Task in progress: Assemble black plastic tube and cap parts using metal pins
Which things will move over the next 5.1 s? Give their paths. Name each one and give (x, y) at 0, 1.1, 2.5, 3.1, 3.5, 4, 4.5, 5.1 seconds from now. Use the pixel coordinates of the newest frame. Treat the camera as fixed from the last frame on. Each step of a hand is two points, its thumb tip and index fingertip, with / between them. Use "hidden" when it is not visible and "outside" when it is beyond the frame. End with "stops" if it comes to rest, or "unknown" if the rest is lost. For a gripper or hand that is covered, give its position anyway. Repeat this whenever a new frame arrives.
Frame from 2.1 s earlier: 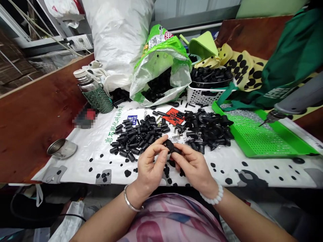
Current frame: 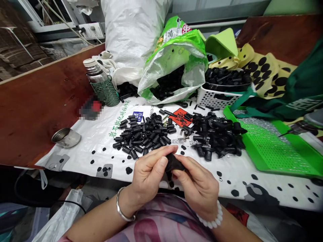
black tube-and-cap assembly: (173, 163) (172, 151) (180, 152) (184, 163) (188, 168) (190, 174) (187, 168) (214, 125)
left hand: (163, 159)/(174, 148) (165, 155)/(171, 141) (181, 159)/(183, 155) (181, 169)/(182, 158) (186, 169)/(191, 166) (189, 172)/(194, 172) (182, 171)/(189, 165) (176, 165)/(180, 155)
right hand: (176, 168)/(171, 156) (175, 156)/(170, 148) (180, 159)/(172, 173) (191, 168)/(188, 152) (198, 171)/(197, 165) (200, 174)/(196, 171) (196, 165)/(193, 164) (216, 122)/(214, 119)

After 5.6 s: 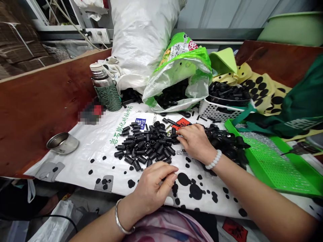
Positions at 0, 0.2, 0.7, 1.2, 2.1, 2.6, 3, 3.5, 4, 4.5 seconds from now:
round black plastic cap: hidden hidden (163, 124) (166, 147) (163, 165) (160, 171) (162, 171) (165, 168) (169, 171) (174, 173)
thin metal pin: hidden hidden hidden hidden hidden hidden (183, 142) (181, 169) (186, 172) (186, 175)
left hand: (175, 176)/(180, 171) (172, 175)/(178, 171) (167, 174)/(173, 171) (159, 160)/(166, 160) (159, 161)/(167, 159) (152, 160)/(169, 166) (157, 164)/(168, 165) (160, 164)/(169, 160) (167, 169)/(172, 162) (174, 174)/(175, 164)
right hand: (178, 136)/(177, 135) (169, 127)/(170, 129) (160, 124)/(161, 119) (165, 144)/(164, 138) (187, 144)/(184, 145) (183, 143)/(186, 148) (186, 141)/(183, 144) (190, 168)/(187, 165) (195, 172)/(193, 172) (194, 179)/(192, 180)

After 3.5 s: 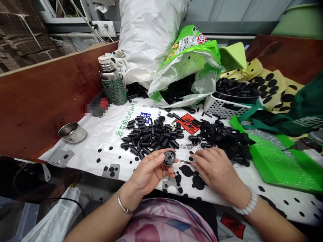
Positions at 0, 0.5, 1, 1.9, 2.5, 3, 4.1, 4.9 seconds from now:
round black plastic cap: (170, 158) (174, 161) (179, 163) (185, 168) (193, 167) (214, 167) (203, 170) (191, 171)
thin metal pin: (185, 161) (190, 164) (190, 165) (183, 165) (179, 165) (206, 162) (193, 162) hidden
black plastic tube: hidden hidden hidden hidden hidden (172, 154) (177, 155) (182, 166)
left hand: (166, 154)/(173, 151) (172, 159)/(176, 153) (179, 163)/(179, 155) (189, 174)/(186, 164) (186, 171)/(184, 161) (175, 158)/(175, 152) (176, 150)/(176, 150) (183, 155)/(175, 162)
right hand: (193, 160)/(191, 158) (198, 164)/(197, 164) (198, 169)/(196, 170) (189, 172)/(189, 177) (198, 166)/(196, 167) (218, 169)/(218, 168) (209, 171)/(209, 171) (197, 173)/(193, 174)

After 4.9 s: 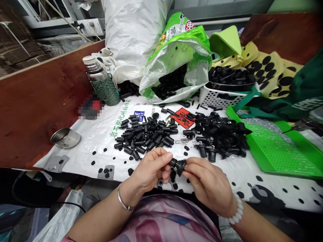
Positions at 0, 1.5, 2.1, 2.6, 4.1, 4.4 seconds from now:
round black plastic cap: (181, 167) (179, 166) (179, 163) (181, 161) hidden hidden
left hand: (172, 152)/(167, 159) (174, 153)/(168, 160) (176, 154)/(171, 159) (177, 154)/(171, 156) (177, 162)/(180, 149) (170, 156)/(175, 149)
right hand: (188, 169)/(184, 170) (186, 176)/(178, 159) (182, 167)/(181, 152) (185, 166)/(179, 146) (233, 130)/(246, 122) (232, 131)/(242, 119)

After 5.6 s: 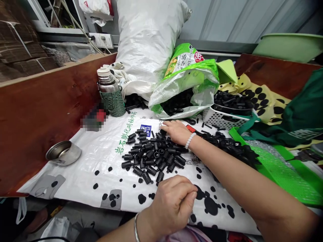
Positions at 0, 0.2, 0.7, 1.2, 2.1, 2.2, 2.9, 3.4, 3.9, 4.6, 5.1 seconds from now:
round black plastic cap: hidden hidden (168, 175) (169, 174) (178, 177) (180, 178) (197, 191) (201, 194) (196, 189) stops
thin metal pin: hidden hidden hidden hidden (186, 164) (191, 167) (210, 197) (212, 198) (203, 192) (201, 189) (202, 189)
left hand: (193, 193)/(202, 192) (192, 193)/(199, 192) (151, 158)/(167, 152) (174, 173)/(171, 155) (183, 182)/(181, 167) (183, 184)/(182, 167) (210, 208)/(202, 183) (214, 207)/(204, 184) (200, 189)/(200, 184) (191, 191)/(201, 185) (190, 189)/(196, 187)
right hand: (167, 132)/(164, 130) (166, 131)/(164, 132) (168, 179)/(163, 154) (177, 139)/(175, 139) (198, 165)/(190, 166) (202, 170)/(194, 169) (217, 204)/(207, 200) (219, 203)/(212, 198) (208, 194)/(200, 195) (209, 198)/(203, 181) (204, 205)/(200, 180)

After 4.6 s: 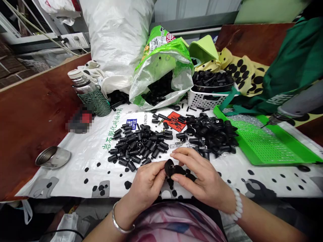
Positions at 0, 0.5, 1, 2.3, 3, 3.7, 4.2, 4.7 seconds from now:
round black plastic cap: (170, 168) (171, 168) (168, 170) (197, 179) (198, 181) (200, 172) (195, 171) (192, 172)
thin metal pin: (172, 167) (173, 166) (170, 168) (202, 179) (203, 181) (200, 168) (202, 171) (199, 170)
black plastic tube: hidden hidden hidden hidden (171, 130) (179, 157) (182, 163) (185, 170)
left hand: (166, 170)/(175, 164) (166, 169)/(172, 166) (164, 169)/(170, 173) (173, 144)/(174, 137) (171, 132)/(171, 132) (176, 149)/(176, 149) (181, 159)/(178, 157) (185, 163)/(182, 165)
right hand: (176, 173)/(170, 159) (171, 179)/(167, 159) (167, 183)/(162, 161) (205, 181)/(201, 177) (207, 185)/(202, 179) (207, 174)/(206, 167) (205, 175)/(204, 168) (203, 174)/(198, 169)

